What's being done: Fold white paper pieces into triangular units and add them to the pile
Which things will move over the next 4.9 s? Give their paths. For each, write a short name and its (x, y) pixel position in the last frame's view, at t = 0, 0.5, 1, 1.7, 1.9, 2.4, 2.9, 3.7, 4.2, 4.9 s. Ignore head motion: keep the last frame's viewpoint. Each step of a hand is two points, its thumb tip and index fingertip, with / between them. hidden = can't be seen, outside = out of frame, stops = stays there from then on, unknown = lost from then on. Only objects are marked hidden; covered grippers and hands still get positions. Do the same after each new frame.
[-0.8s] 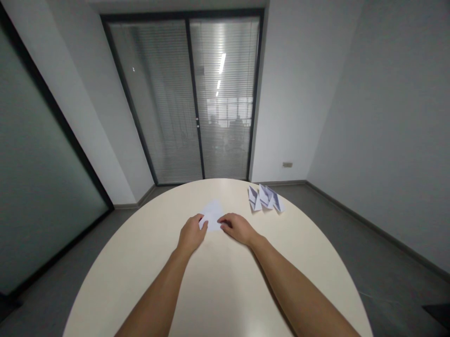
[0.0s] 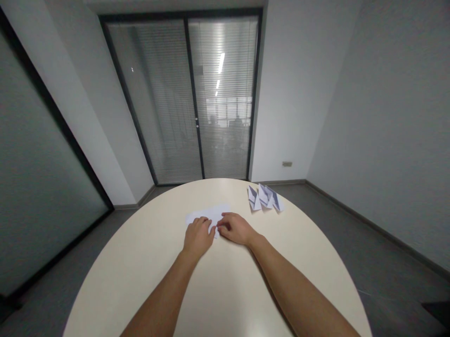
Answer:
white folded paper: (212, 217) (213, 219) (216, 222) (217, 228) (217, 225) (215, 223) (215, 223) (214, 220) (216, 227) (218, 226)
right hand: (220, 229)/(217, 228) (223, 224)/(219, 223) (219, 225)/(223, 233) (221, 221)/(219, 223) (224, 219)/(225, 224) (223, 226)/(218, 221) (223, 226)/(218, 220) (220, 227)/(218, 225) (225, 221)/(222, 220) (234, 219)/(226, 215)

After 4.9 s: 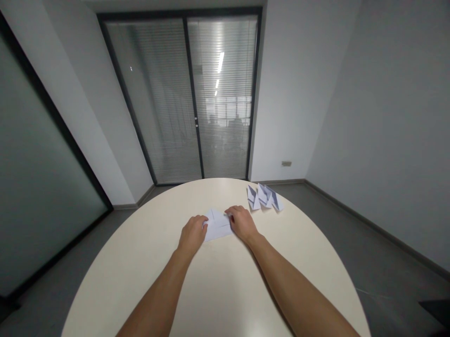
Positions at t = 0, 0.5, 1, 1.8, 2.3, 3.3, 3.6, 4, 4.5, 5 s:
white folded paper: (217, 225) (213, 221) (213, 217) (214, 218) (215, 218) (210, 220) (210, 220) (209, 218) stops
left hand: (205, 225)/(208, 222) (202, 222)/(206, 220) (208, 225)/(212, 214) (216, 228)/(213, 219) (215, 228)/(215, 218) (215, 226)/(210, 219) (215, 227)/(210, 219) (217, 230)/(212, 220) (216, 229)/(212, 221) (213, 226)/(214, 226)
right hand: (233, 218)/(225, 214) (211, 238)/(207, 227) (213, 238)/(209, 218) (219, 227)/(221, 213) (221, 225)/(219, 214) (218, 216)/(220, 227) (221, 213)/(221, 221) (228, 218)/(222, 212) (227, 220)/(221, 214) (225, 218)/(222, 217)

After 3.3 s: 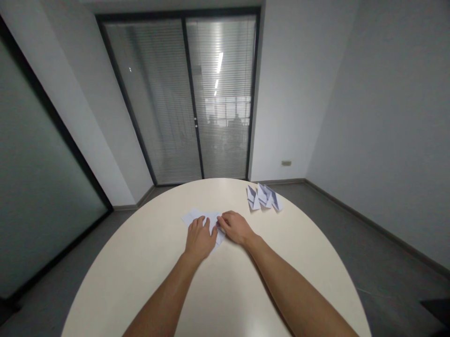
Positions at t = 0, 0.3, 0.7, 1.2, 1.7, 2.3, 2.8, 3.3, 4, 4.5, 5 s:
white folded paper: (210, 221) (210, 221) (209, 219) (209, 218) (210, 217) (216, 215) (215, 213) (213, 214) (215, 222) stops
left hand: (214, 226)/(210, 219) (215, 227)/(210, 220) (217, 230)/(211, 221) (216, 229)/(212, 222) (213, 227)/(214, 226) (213, 222)/(214, 224) (202, 217)/(201, 214) (199, 213)/(194, 208) (198, 222)/(194, 215) (197, 225)/(197, 216) (208, 226)/(205, 224)
right hand: (218, 217)/(220, 227) (221, 213)/(221, 221) (228, 218)/(222, 213) (227, 221)/(220, 215) (225, 219)/(222, 217) (227, 220)/(223, 219) (226, 214)/(228, 213) (231, 211)/(231, 201) (235, 214)/(234, 206) (236, 214)/(233, 208) (235, 216)/(230, 212)

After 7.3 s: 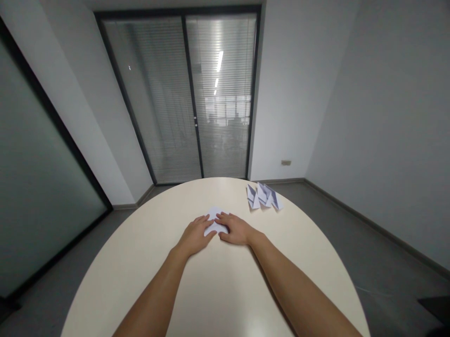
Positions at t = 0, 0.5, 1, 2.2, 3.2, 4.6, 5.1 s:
right hand: (220, 237)/(213, 221) (221, 230)/(215, 222) (222, 224)/(220, 214) (230, 217)/(223, 211) (221, 224)/(221, 216) (218, 232)/(218, 216) (218, 232)/(218, 213)

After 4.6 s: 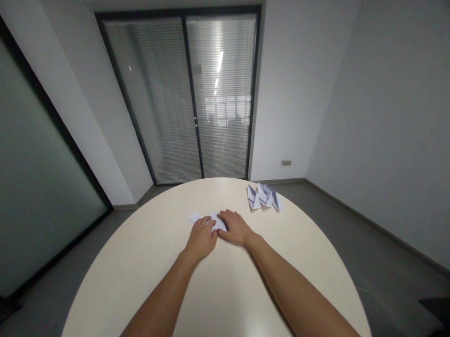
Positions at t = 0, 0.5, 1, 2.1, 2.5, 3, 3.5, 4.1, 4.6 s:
white folded paper: (212, 222) (213, 222) (212, 221) (212, 219) (211, 218) (215, 216) (219, 218) (214, 217) (212, 212)
left hand: (215, 230)/(216, 222) (215, 230)/(217, 222) (217, 228)/(215, 225) (213, 229)/(212, 228) (212, 228)/(211, 228) (213, 230)/(215, 228) (212, 224)/(216, 222) (200, 219)/(202, 215) (196, 219)/(195, 215)
right hand: (218, 232)/(217, 216) (218, 232)/(218, 213) (220, 229)/(218, 216) (227, 224)/(220, 219) (225, 226)/(219, 219) (223, 223)/(221, 222) (227, 220)/(222, 219) (222, 220)/(224, 217) (230, 214)/(228, 211)

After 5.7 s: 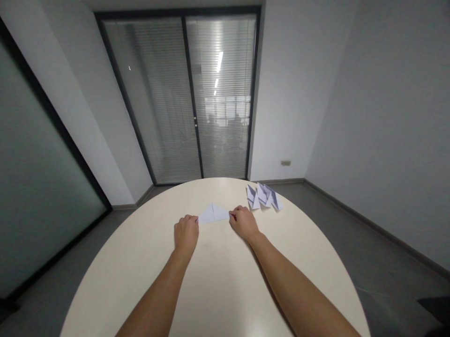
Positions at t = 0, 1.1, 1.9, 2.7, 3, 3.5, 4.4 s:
left hand: (196, 221)/(198, 220) (200, 221)/(199, 220) (199, 218)/(198, 220) (198, 218)/(198, 220) (203, 220)/(203, 215) (208, 222)/(206, 211) (209, 222)/(210, 215)
right hand: (233, 216)/(229, 216) (227, 214)/(229, 217) (231, 215)/(229, 214) (235, 208)/(229, 204) (231, 205)/(228, 201) (223, 213)/(218, 211) (219, 227)/(213, 219)

